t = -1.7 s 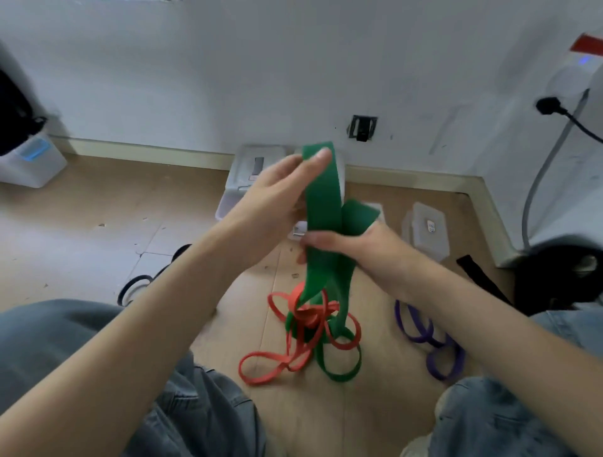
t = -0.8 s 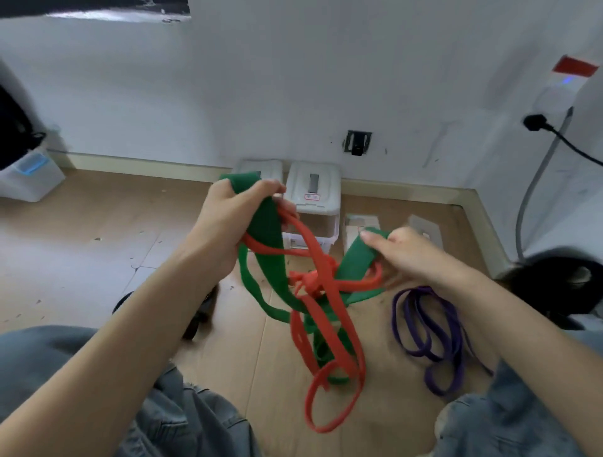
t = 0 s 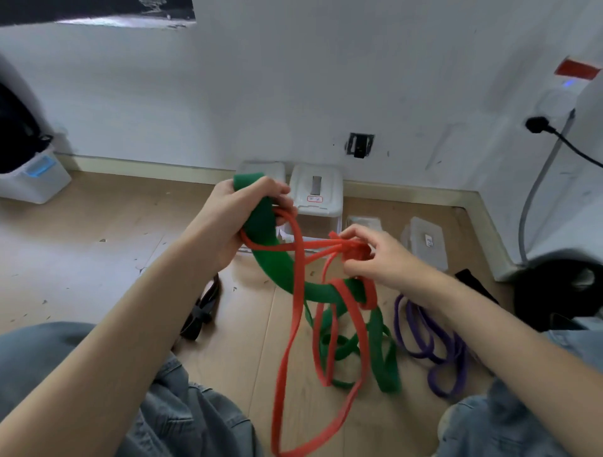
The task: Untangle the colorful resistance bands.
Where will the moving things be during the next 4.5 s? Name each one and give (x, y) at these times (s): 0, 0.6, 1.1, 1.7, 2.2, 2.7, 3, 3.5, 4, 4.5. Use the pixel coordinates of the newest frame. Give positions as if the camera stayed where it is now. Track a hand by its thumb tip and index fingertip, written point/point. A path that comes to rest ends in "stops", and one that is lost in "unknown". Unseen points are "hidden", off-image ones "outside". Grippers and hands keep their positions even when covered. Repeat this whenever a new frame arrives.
green resistance band: (322, 293) (353, 257) (364, 336) (344, 337) (365, 323) (352, 331) (327, 342) stops
red resistance band: (325, 302) (342, 260) (355, 279) (339, 264) (341, 251) (315, 324) (268, 334) (300, 302) (305, 261) (363, 249)
left hand: (285, 190)/(289, 189) (260, 196)/(266, 191) (330, 267)/(329, 232) (276, 185)/(273, 195) (347, 265)/(359, 229) (325, 227)/(316, 228) (333, 214)/(341, 238) (312, 239)/(320, 245) (321, 156)/(324, 165) (318, 295)/(311, 314)
right hand: (335, 266)/(331, 249) (368, 236)/(381, 234) (351, 226)/(353, 252) (352, 242)/(353, 268) (370, 198)/(365, 232) (358, 215)/(349, 215) (301, 295)/(300, 241) (356, 217)/(347, 233) (331, 268)/(305, 249) (423, 157)/(412, 166)

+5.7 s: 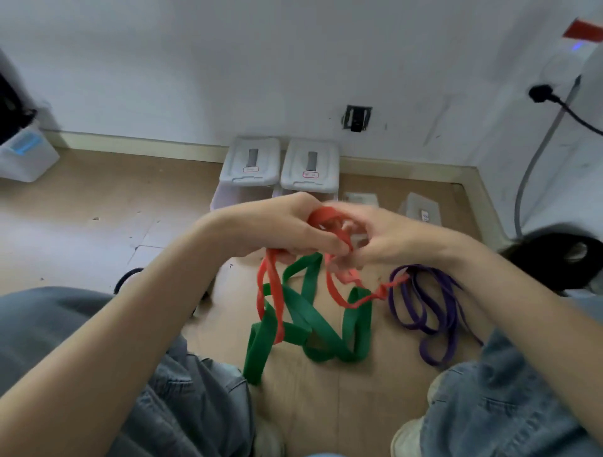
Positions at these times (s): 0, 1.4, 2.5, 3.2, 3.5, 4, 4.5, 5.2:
green resistance band: (306, 316) (344, 274) (395, 277) (376, 261) (359, 302) (332, 305) stops
red resistance band: (325, 259) (338, 305) (305, 331) (308, 341) (298, 309) (329, 254) (329, 260) (324, 242)
left hand: (344, 250)/(335, 256) (310, 247)/(283, 255) (275, 246)/(278, 249) (256, 297)/(266, 297) (296, 250)/(296, 262) (257, 246)/(241, 215) (340, 278)/(342, 277) (297, 276)/(307, 276)
right hand: (326, 267)/(304, 229) (331, 232)/(325, 239) (387, 213)/(379, 216) (405, 177)/(410, 186) (366, 261)/(376, 242) (335, 245)/(330, 236) (390, 161)/(387, 148) (346, 213)/(349, 215)

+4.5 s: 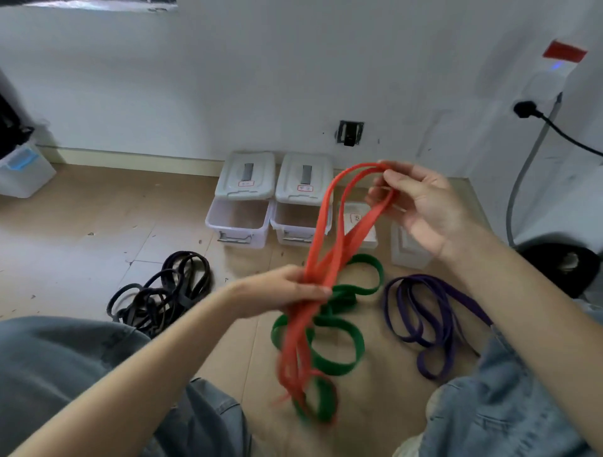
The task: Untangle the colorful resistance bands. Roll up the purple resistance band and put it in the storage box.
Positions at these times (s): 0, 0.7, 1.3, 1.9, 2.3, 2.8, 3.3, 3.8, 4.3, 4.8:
green resistance band: (337, 316) (337, 316) (337, 316) (337, 316) (337, 316) (328, 317) (320, 323) (317, 324) (316, 315) (334, 336)
red resistance band: (320, 278) (317, 259) (250, 328) (246, 316) (246, 320) stops
left hand: (332, 294)/(335, 293) (289, 292)/(299, 292) (238, 248)/(235, 252) (235, 310)/(234, 297) (238, 301)/(240, 297) (291, 349)/(285, 331) (290, 337)/(289, 336) (297, 319)/(307, 296) (299, 324)/(293, 321) (333, 344)/(328, 308)
right hand: (379, 178)/(375, 166) (337, 230)/(340, 232) (224, 313)/(235, 312) (238, 323)/(256, 310) (275, 316)/(271, 314) (324, 311)/(322, 284) (347, 330)/(321, 332) (372, 356)/(353, 317) (344, 285)/(354, 285) (338, 348)/(345, 325)

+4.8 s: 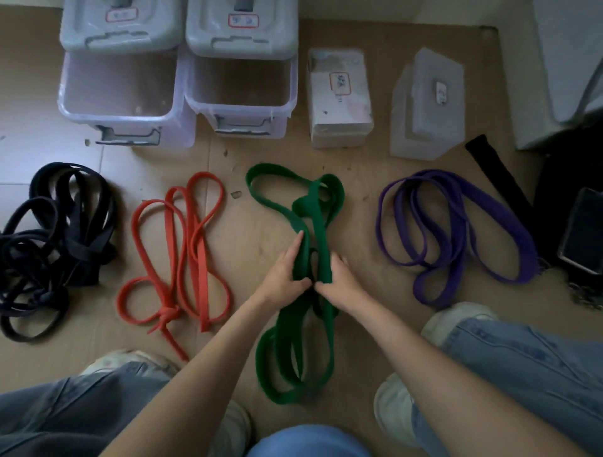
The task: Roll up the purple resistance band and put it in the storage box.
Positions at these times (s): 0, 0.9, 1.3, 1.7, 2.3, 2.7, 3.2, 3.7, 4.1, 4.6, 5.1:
green resistance band: (306, 273) (295, 256) (310, 263) outside stops
purple resistance band: (450, 231) (450, 231) (453, 224) (444, 250) (324, 256) (371, 251) (464, 214) (384, 280) (392, 132) (379, 259) (227, 51)
left hand: (306, 283)/(298, 232) (285, 243)/(272, 224) (301, 251)/(293, 224) (415, 232)/(416, 100) unknown
right hand: (314, 283)/(323, 249) (324, 228)/(334, 209) (401, 256)/(400, 240) (393, 168)/(394, 120) unknown

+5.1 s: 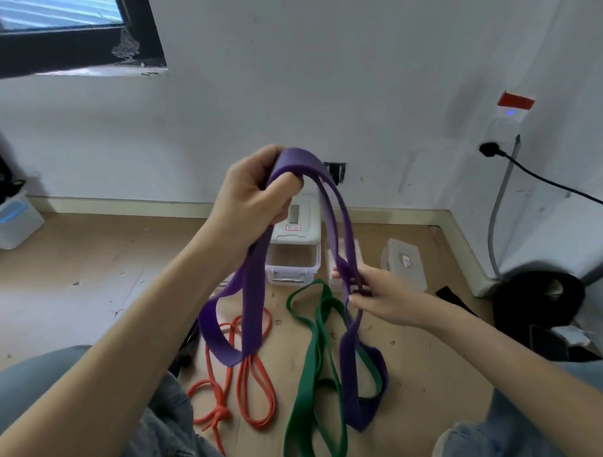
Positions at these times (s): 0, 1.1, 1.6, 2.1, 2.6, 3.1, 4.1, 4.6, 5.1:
purple resistance band: (306, 254) (319, 287) (281, 284) (334, 356) (276, 293) (268, 302) (307, 333) (308, 320) (316, 337)
left hand: (295, 184)/(308, 181) (314, 285)/(310, 213) (331, 230)/(332, 183) (347, 297)/(351, 267) (278, 218)/(299, 210) (251, 211)/(265, 205) (322, 315)/(330, 296) (320, 225)/(307, 214) (333, 265)/(340, 246)
right hand: (344, 297)/(336, 286) (350, 254)/(362, 260) (355, 280)/(363, 281) (343, 279)/(346, 267) (346, 279)/(348, 268) (372, 266)/(366, 274) (404, 195)/(399, 208) (328, 249)/(336, 215) (332, 248)/(327, 239)

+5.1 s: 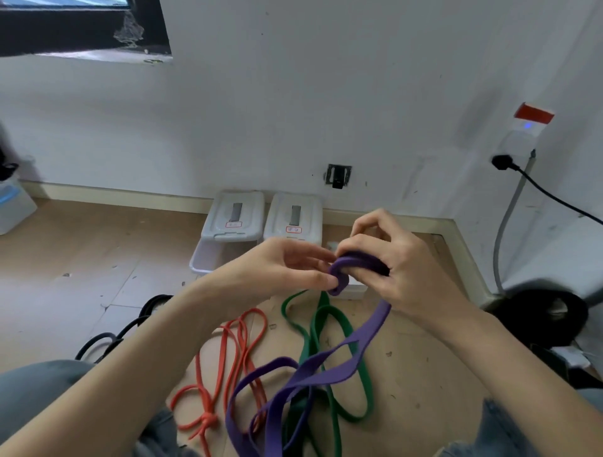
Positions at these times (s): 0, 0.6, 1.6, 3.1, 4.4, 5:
purple resistance band: (316, 363) (320, 353) (317, 343) (317, 296) (333, 284) (319, 272)
left hand: (338, 284)/(347, 263) (324, 266)/(339, 260) (329, 280)/(339, 248) (309, 219)/(317, 205) (327, 249)/(330, 231) (305, 224)/(310, 209)
right hand: (338, 264)/(333, 255) (331, 264)/(326, 245) (329, 277)/(328, 253) (344, 246)/(355, 218) (336, 248)/(356, 226) (329, 256)/(350, 225)

